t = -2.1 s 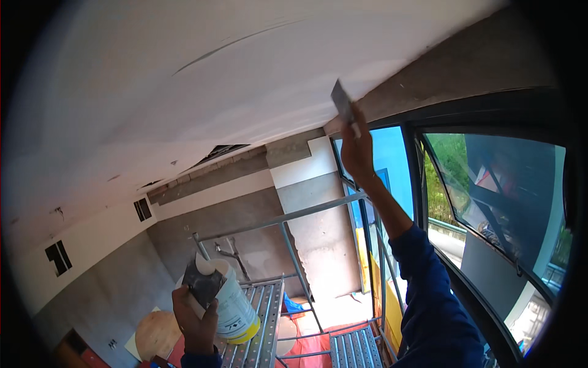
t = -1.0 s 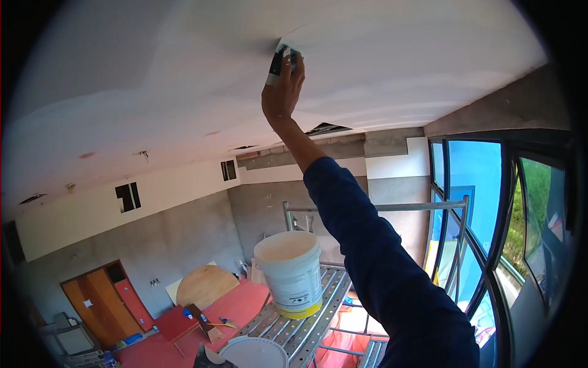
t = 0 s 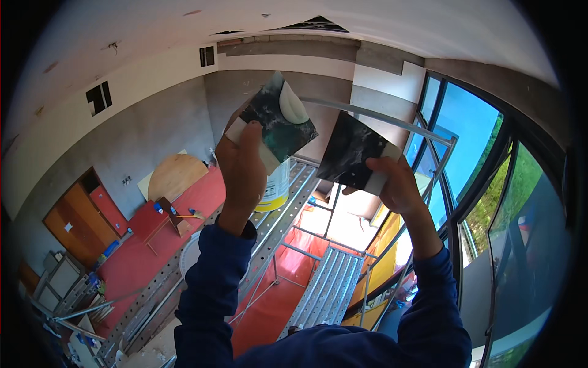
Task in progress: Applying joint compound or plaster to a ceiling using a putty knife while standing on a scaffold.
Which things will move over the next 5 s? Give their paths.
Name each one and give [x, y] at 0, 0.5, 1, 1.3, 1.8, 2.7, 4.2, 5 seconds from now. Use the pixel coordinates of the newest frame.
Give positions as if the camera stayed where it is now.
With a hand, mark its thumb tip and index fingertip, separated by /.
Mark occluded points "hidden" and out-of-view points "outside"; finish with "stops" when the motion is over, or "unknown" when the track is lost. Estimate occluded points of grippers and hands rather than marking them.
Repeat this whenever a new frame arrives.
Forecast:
dark steel putty knife with pale grip: [355, 155] [494, 84] hidden hidden hidden outside hidden hidden
dark steel putty knife with pale grip: [274, 124] [340, 165] [287, 161] [284, 168] [252, 181] [189, 236] [260, 130] [162, 197]
left hand: [252, 119]/[257, 101] [337, 158]/[349, 146] [280, 155]/[292, 141] [275, 161]/[285, 144] [242, 187]/[245, 181] [177, 238]/[179, 231] [267, 146]/[245, 120] [139, 202]/[149, 189]
right hand: [370, 159]/[357, 143] [497, 94]/[495, 76] unknown

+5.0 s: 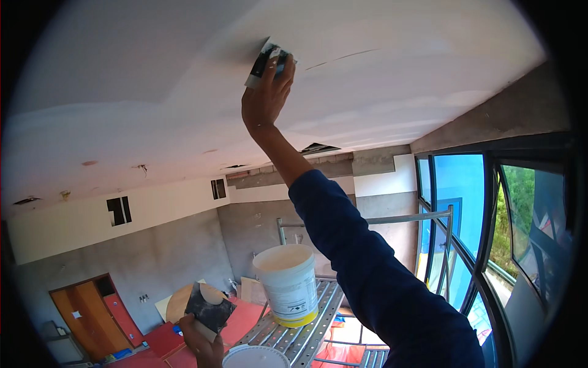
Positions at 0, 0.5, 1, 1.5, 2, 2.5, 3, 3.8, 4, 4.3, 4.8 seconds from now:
dark steel putty knife with pale grip: [266, 63] [269, 233] [505, 78] [456, 38] [287, 78] [269, 173] [344, 231] [426, 75] [456, 29] [483, 17] [384, 5]
dark steel putty knife with pale grip: [208, 310] [251, 262] [287, 248] [243, 281] [200, 321] [223, 277] [285, 247] [287, 264] [270, 270] [252, 286] [229, 299]
left hand: [187, 311]/[195, 303] [239, 256]/[243, 251] [286, 259]/[280, 246] [242, 287]/[243, 276] [191, 321]/[190, 315] [212, 279]/[217, 270] [267, 246]/[274, 238] [281, 270]/[287, 254] [267, 278]/[274, 262] [249, 288]/[252, 276] [227, 304]/[228, 292]
right hand: [259, 75]/[275, 54] [292, 245]/[270, 220] [497, 88]/[505, 71] [442, 45]/[465, 35] [279, 89]/[293, 70] [277, 189]/[273, 163] [355, 242]/[342, 228] [423, 93]/[423, 70] [455, 45]/[460, 20] [477, 28]/[484, 8] [365, 16]/outside

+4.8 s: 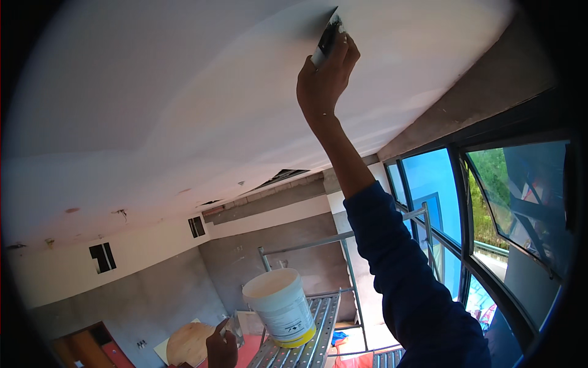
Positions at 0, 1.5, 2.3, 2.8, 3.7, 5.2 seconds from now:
dark steel putty knife with pale grip: [328, 37] [434, 45] [250, 83] [176, 193] [285, 105] [274, 105]
dark steel putty knife with pale grip: [228, 327] [227, 307] [186, 352] [178, 348] [223, 323] [219, 337]
left hand: [227, 331]/[226, 320] [231, 316]/[213, 304] [165, 350]/[173, 343] [164, 349]/[167, 342] [202, 321]/[210, 315] [194, 339]/[201, 329]
right hand: [312, 50]/[338, 28] [426, 57]/[434, 31] [243, 90]/[257, 72] [187, 210]/[178, 185] [286, 113]/[286, 94] [273, 117]/[273, 96]

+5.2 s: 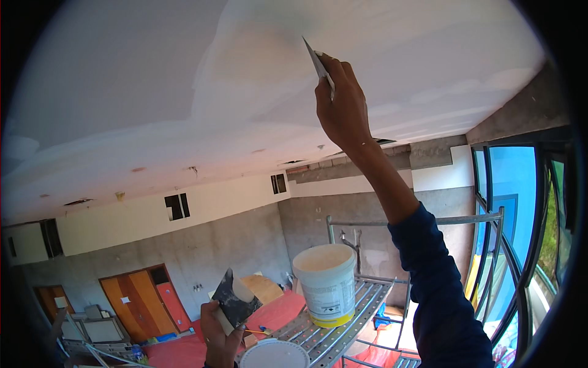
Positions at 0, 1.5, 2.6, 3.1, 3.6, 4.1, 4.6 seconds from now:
dark steel putty knife with pale grip: [320, 69] [347, 251] [288, 77] [287, 78] [292, 102] [325, 193] [351, 261]
dark steel putty knife with pale grip: [234, 301] [233, 335] [226, 322] [225, 324] [230, 323] [227, 339] [229, 354]
left hand: [210, 297]/[221, 290] [213, 330]/[223, 324] [208, 318]/[218, 312] [206, 319]/[217, 312] [211, 319]/[222, 311] [208, 336]/[217, 330] [212, 351]/[219, 346]
right hand: [319, 83]/[317, 58] [352, 250]/[348, 236] [291, 87]/[293, 62] [289, 85]/[292, 61] [296, 109]/[296, 87] [334, 199]/[326, 184] [356, 264]/[347, 258]

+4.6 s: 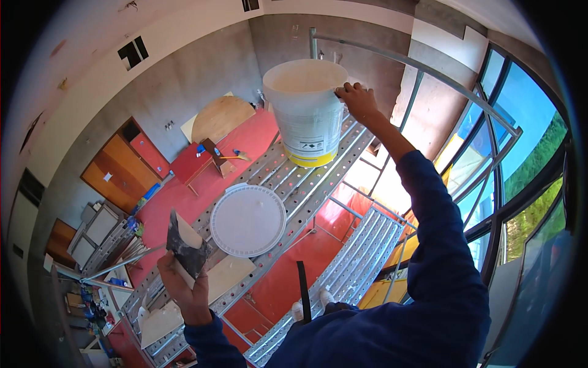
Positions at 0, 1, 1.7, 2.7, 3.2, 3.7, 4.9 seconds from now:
dark steel putty knife with pale grip: [341, 93] [297, 201] hidden hidden hidden hidden hidden
dark steel putty knife with pale grip: [187, 248] [235, 184] [282, 177] [272, 171] [236, 179] [202, 184] [257, 81]
left hand: [166, 251]/[172, 239] [226, 192]/[224, 166] [270, 173]/[281, 159] [267, 167]/[265, 160] [230, 182]/[228, 176] [185, 183]/[186, 170] [220, 79]/[242, 65]
right hand: [348, 98]/[336, 87] [305, 204]/[301, 192] unknown

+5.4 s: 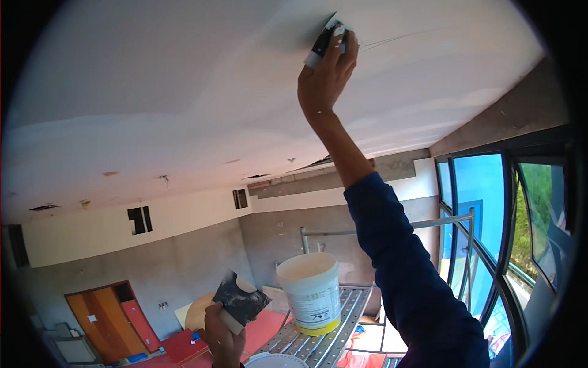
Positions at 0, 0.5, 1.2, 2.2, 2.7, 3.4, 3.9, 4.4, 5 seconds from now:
dark steel putty knife with pale grip: [327, 40] [233, 131] [461, 94] [273, 95] [284, 244] [380, 356] [378, 352] [457, 226] [483, 45]
dark steel putty knife with pale grip: [239, 302] [215, 304] [303, 258] [221, 314] [255, 290] outside [338, 342] [360, 339] [339, 319]
left hand: [216, 298]/[225, 290] [194, 305]/[203, 296] [286, 255]/[292, 251] [199, 310]/[208, 302] [232, 292]/[243, 283] [279, 359]/[291, 353] [328, 340]/[329, 330] [357, 334]/[360, 327] [338, 316]/[343, 312]
right hand: [316, 49]/[337, 31] [238, 144]/[234, 119] [457, 111]/[462, 86] [269, 102]/[274, 85] [289, 258]/[284, 231] [385, 352]/[377, 348] [388, 349]/[378, 345] [461, 232]/[459, 219] [480, 58]/[487, 34]

